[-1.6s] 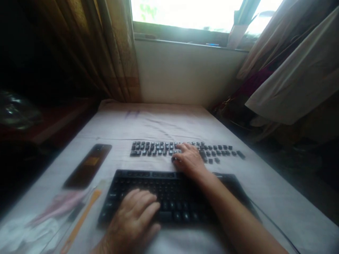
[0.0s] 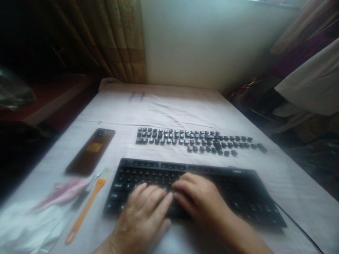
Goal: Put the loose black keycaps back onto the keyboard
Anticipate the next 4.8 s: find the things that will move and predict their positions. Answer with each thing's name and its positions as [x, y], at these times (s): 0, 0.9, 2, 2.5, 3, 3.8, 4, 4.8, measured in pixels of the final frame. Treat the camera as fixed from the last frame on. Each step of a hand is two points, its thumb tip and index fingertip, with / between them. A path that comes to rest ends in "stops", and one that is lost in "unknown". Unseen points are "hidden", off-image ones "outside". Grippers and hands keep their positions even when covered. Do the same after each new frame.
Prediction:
black keycap: [190, 149] [190, 149] [190, 149] [190, 149] [190, 149] [190, 149] [190, 148] [183, 190]
left hand: [170, 216]/[171, 197] [170, 215]/[172, 198] [171, 215]/[172, 196] [169, 213]/[171, 196] [169, 214]/[172, 197] [169, 214]/[177, 204] stops
right hand: [177, 191]/[172, 191] [177, 185]/[176, 192] [188, 177]/[188, 183] [195, 166]/[193, 172] [194, 150]/[190, 145] [192, 150]/[189, 148] [192, 150]/[190, 147] [186, 192]/[181, 188]

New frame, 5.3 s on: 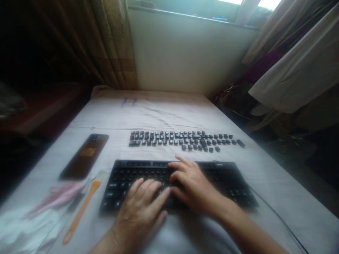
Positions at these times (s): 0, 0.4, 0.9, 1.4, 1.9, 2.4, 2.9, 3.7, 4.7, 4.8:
black keyboard: [178, 186] [178, 186] [178, 186] [178, 186] [178, 186] [178, 186] [178, 186] [171, 188] [169, 183] [169, 183]
left hand: [166, 207]/[169, 190] [167, 206]/[169, 190] [167, 206]/[169, 190] [168, 205]/[170, 190] [167, 206]/[169, 190] [168, 206]/[169, 191] [168, 206]/[169, 189] [153, 206]/[162, 190] [171, 205]/[171, 194] [169, 205]/[171, 195]
right hand: [175, 187]/[171, 184] [174, 185]/[170, 185] [174, 185]/[170, 184] [176, 178]/[175, 182] [174, 181]/[174, 184] [174, 182]/[173, 185] [183, 166]/[179, 165] [177, 162]/[170, 162] [187, 148]/[184, 147] [186, 149]/[184, 147]

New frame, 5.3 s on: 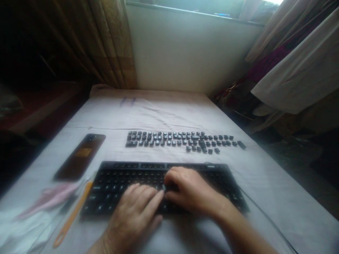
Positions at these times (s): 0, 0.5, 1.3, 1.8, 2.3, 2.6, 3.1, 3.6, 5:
right hand: [170, 194]/[168, 190] [167, 192]/[167, 188] [169, 190]/[161, 188] [170, 187]/[164, 183] [168, 190]/[162, 187] [167, 191]/[161, 188] [167, 187]/[162, 188] [167, 187]/[163, 189] [167, 185]/[165, 190]

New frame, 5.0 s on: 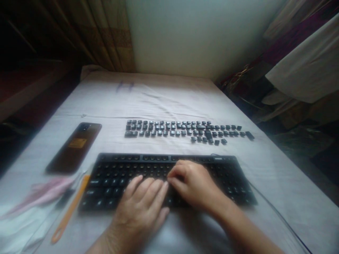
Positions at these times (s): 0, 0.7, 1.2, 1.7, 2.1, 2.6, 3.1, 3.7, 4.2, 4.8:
black keycap: [193, 140] [193, 140] [193, 140] [193, 140] [194, 140] [181, 176] [177, 181] stops
left hand: [168, 204]/[168, 186] [168, 205]/[169, 186] [168, 204]/[170, 186] [167, 204]/[169, 186] [168, 205]/[170, 186] [168, 205]/[170, 187] [173, 207]/[175, 188] stops
right hand: [171, 178]/[169, 183] [183, 170]/[180, 174] [201, 151]/[197, 154] [199, 140]/[194, 136] [196, 140]/[192, 138] [184, 180]/[179, 176] [180, 185]/[175, 183] [180, 185]/[174, 183] [179, 179]/[175, 183] [178, 179]/[175, 183]

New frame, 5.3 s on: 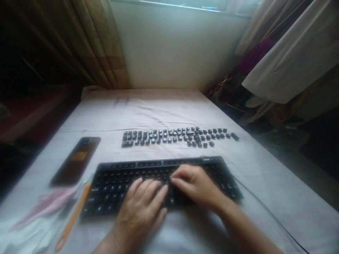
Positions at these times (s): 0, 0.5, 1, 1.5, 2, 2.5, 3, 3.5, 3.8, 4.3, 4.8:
black keycap: [190, 144] [190, 144] [189, 142] [187, 148] [176, 182] [173, 182] [173, 183] [174, 183] [174, 183] [175, 179] [174, 179]
left hand: [165, 205]/[168, 188] [165, 203]/[167, 189] [165, 203]/[167, 191] [165, 203]/[168, 191] [172, 208]/[174, 191] [173, 205]/[173, 187] stops
right hand: [174, 179]/[171, 184] [201, 142]/[197, 144] [192, 144]/[189, 141] [189, 151]/[187, 149] [180, 185]/[177, 182] [177, 185]/[174, 182] [175, 183]/[174, 183] [177, 183]/[174, 183] [178, 182]/[174, 183] [179, 179]/[173, 179] [175, 176]/[176, 180]

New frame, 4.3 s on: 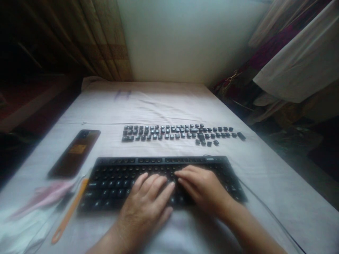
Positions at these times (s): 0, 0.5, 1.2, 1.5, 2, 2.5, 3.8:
black keycap: [176, 178] [175, 177] [175, 178] [176, 179] [176, 180] [178, 182] [186, 176]
left hand: [172, 204]/[174, 185] [173, 204]/[174, 185] [169, 202]/[171, 184] [168, 202]/[169, 190] [168, 201]/[169, 188] [164, 200]/[168, 189] [164, 200]/[169, 195]
right hand: [180, 177]/[174, 177] [176, 174]/[177, 179] [183, 169]/[182, 174] [181, 178]/[177, 177] [178, 179]/[176, 181] [181, 181]/[180, 185] [187, 180]/[185, 178]

